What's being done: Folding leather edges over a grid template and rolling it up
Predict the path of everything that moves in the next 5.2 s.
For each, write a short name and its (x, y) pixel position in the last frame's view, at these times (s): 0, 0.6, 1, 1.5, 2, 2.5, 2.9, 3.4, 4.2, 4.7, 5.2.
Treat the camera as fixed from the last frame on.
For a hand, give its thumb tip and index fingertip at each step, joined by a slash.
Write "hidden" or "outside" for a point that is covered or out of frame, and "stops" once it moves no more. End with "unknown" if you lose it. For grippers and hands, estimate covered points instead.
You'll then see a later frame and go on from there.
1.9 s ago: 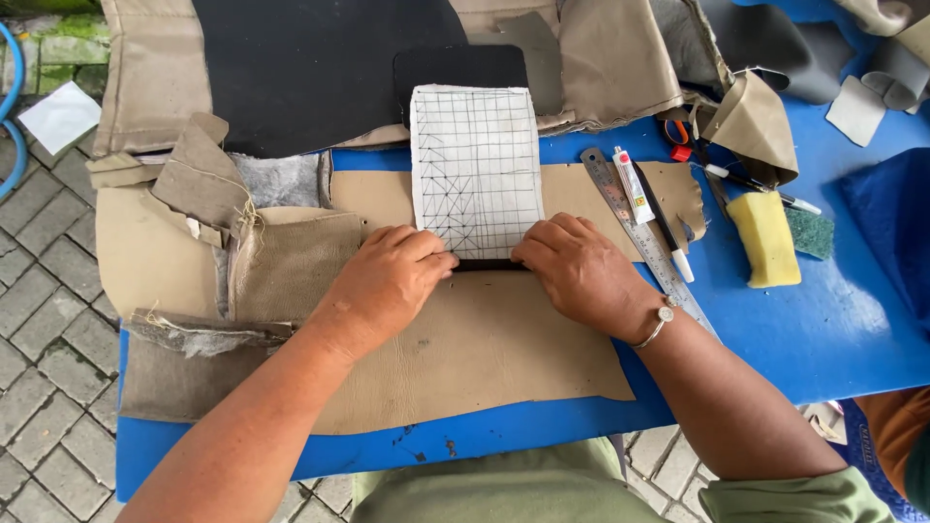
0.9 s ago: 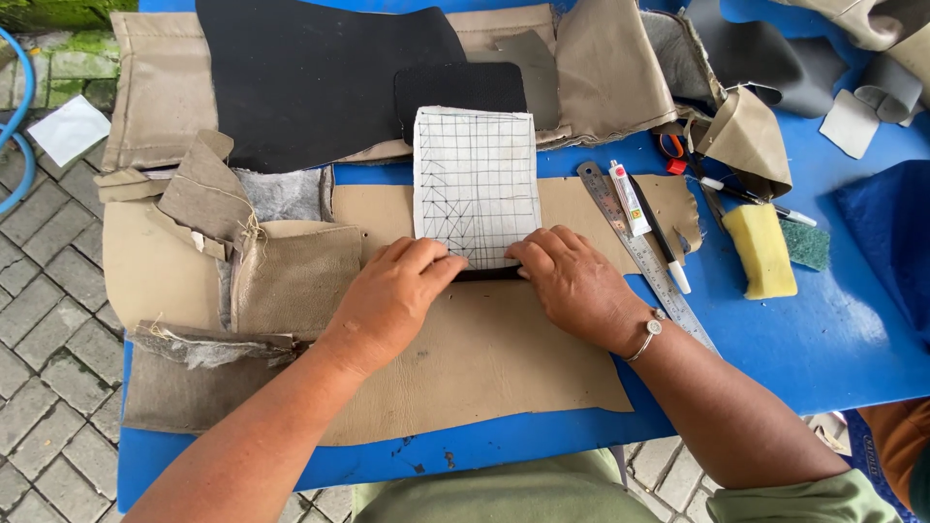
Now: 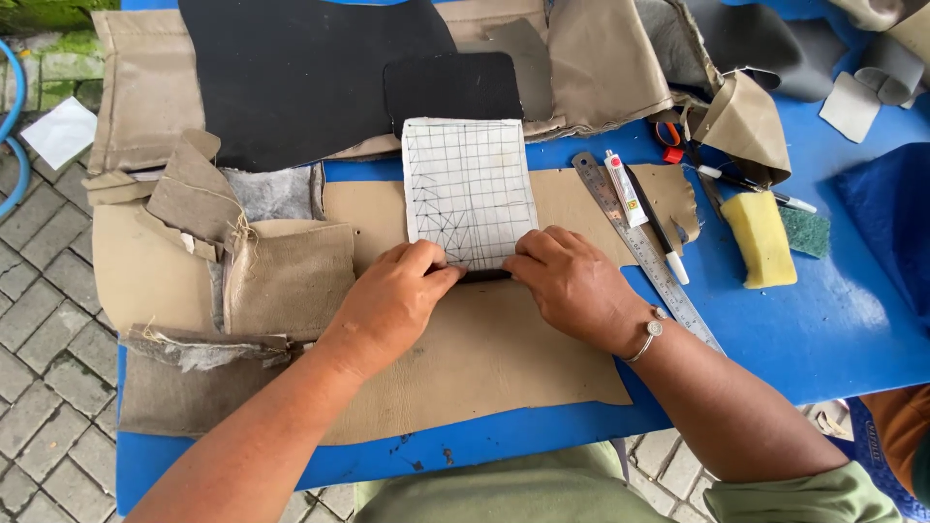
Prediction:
black leather sheet with white grid-marked backing: (469, 199) (468, 196) (468, 193) (468, 195) (468, 193) (469, 192) (470, 208) (472, 205) (472, 211) (472, 210) (471, 221)
left hand: (438, 285)/(448, 277) (452, 285)/(455, 282) (452, 278)/(450, 269) (447, 277)/(451, 270) (450, 278)/(453, 260) (445, 273)/(450, 261) (440, 278)/(450, 269) (447, 271)/(445, 262) (442, 279)/(444, 259) (442, 269)/(442, 251) (445, 285)/(445, 274)
right hand: (515, 272)/(516, 270) (513, 263)/(515, 264) (510, 270)/(512, 258) (507, 263)/(516, 258) (504, 269)/(508, 248) (510, 268)/(510, 246) (506, 277)/(512, 261) (510, 265)/(515, 255) (512, 267)/(515, 248) (510, 259)/(514, 250) (515, 274)/(519, 257)

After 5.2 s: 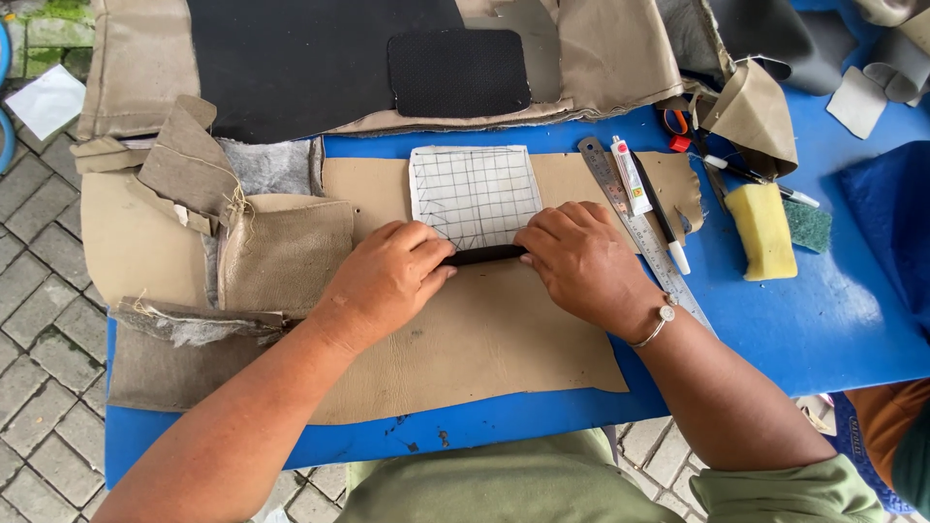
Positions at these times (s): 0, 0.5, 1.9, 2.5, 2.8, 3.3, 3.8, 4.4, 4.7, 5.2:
left hand: (446, 267)/(447, 256) (448, 258)/(449, 233) (447, 264)/(448, 245) (447, 257)/(448, 241) (447, 254)/(450, 237) (448, 256)/(457, 242) (444, 249)/(453, 242) (448, 251)/(452, 238) (456, 252)/(464, 232) (460, 269)/(463, 219)
right hand: (518, 258)/(523, 241) (519, 244)/(516, 230) (516, 260)/(527, 249) (518, 251)/(526, 245) (520, 243)/(523, 236) (516, 249)/(517, 227) (518, 250)/(522, 237) (513, 255)/(510, 230) (521, 236)/(512, 223) (506, 250)/(496, 222)

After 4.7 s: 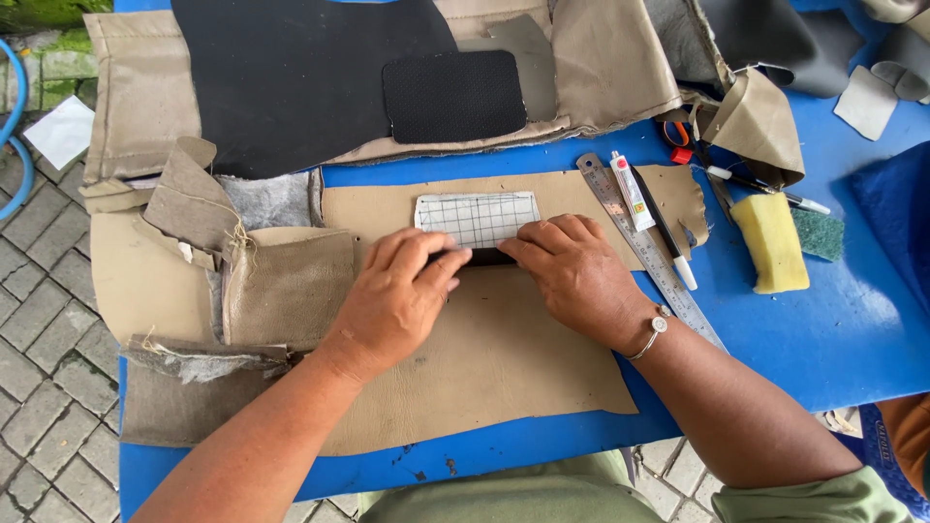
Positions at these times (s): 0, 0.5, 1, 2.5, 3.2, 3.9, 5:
black leather sheet with white grid-marked backing: (477, 228) (475, 223) (472, 216) (486, 208) (478, 191) (472, 183) (473, 195)
left hand: (453, 279)/(460, 258) (458, 295)/(459, 245) (475, 311)/(471, 246) (446, 269)/(434, 209) (454, 268)/(457, 223) (440, 271)/(435, 275) (447, 301)/(457, 287)
right hand: (519, 259)/(509, 247) (503, 275)/(492, 248) (502, 273)/(491, 225) (501, 272)/(480, 256) (512, 258)/(506, 258) (514, 270)/(506, 267) (521, 298)/(523, 289)

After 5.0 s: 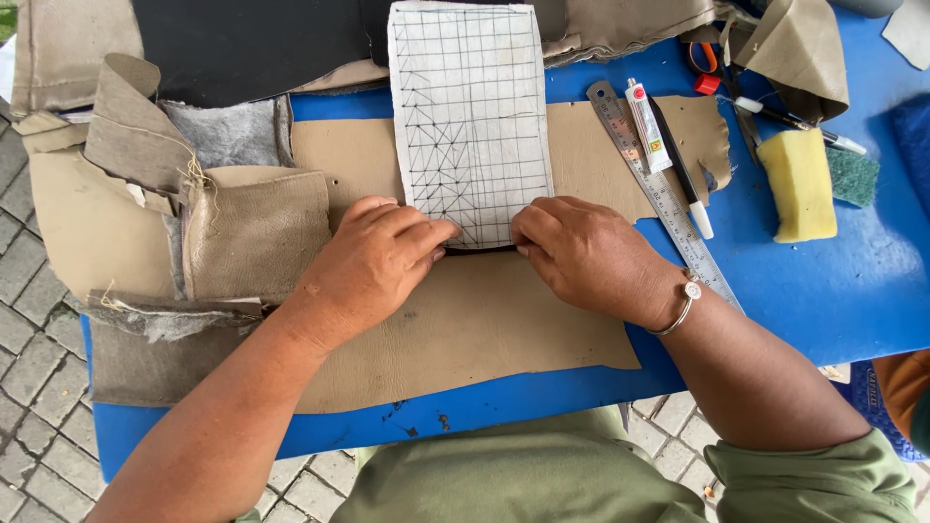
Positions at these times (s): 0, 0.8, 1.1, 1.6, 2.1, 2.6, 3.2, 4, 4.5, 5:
left hand: (441, 251)/(452, 235) (435, 253)/(448, 253) (447, 262)/(451, 260) (447, 252)/(449, 250) (444, 252)/(448, 251) (437, 252)/(438, 254) (473, 293)/(465, 263) (438, 259)/(442, 259) (444, 252)/(444, 249) (438, 241)/(440, 236)
right hand: (523, 248)/(525, 237) (532, 244)/(498, 249) (525, 251)/(498, 250) (512, 247)/(514, 243) (496, 264)/(485, 262) (503, 255)/(498, 256) (499, 265)/(491, 256) (514, 245)/(516, 246) (512, 244)/(523, 248) (510, 237)/(520, 234)

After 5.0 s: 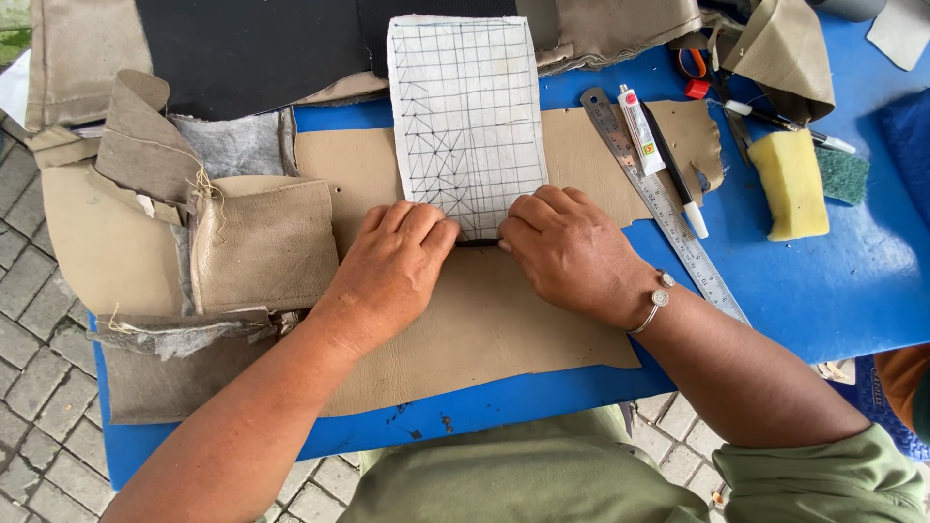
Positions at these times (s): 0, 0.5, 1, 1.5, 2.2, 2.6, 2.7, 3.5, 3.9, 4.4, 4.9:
left hand: (438, 246)/(440, 241) (438, 241)/(447, 235) (443, 240)/(445, 234) (435, 235)/(437, 229) (439, 242)/(444, 238) (436, 240)/(438, 232) (437, 237)/(439, 232) (435, 228)/(446, 219) (434, 234)/(444, 228) (447, 237)/(449, 231) (442, 227)/(443, 221)
right hand: (508, 241)/(518, 237) (508, 227)/(513, 227) (514, 228)/(529, 223) (525, 219)/(530, 223) (526, 226)/(522, 230) (516, 231)/(524, 224) (516, 228)/(523, 223) (520, 222)/(503, 226) (512, 226)/(513, 223) (510, 219)/(516, 222) (515, 210)/(511, 210)

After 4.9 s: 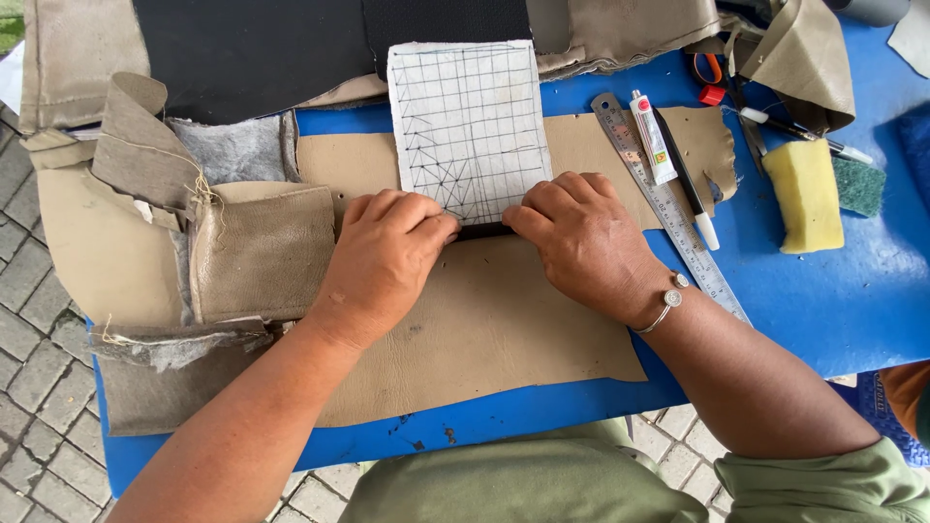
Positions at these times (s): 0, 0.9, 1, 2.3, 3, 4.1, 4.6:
black leather sheet with white grid-marked backing: (469, 138) (480, 143) (480, 142) (480, 138) (479, 147) (481, 160) (480, 158)
left hand: (446, 235)/(448, 229) (437, 232)/(444, 223) (437, 232)/(443, 222) (434, 224)/(442, 218) (437, 223)/(446, 207) (441, 226)/(443, 221) (441, 225)/(445, 218)

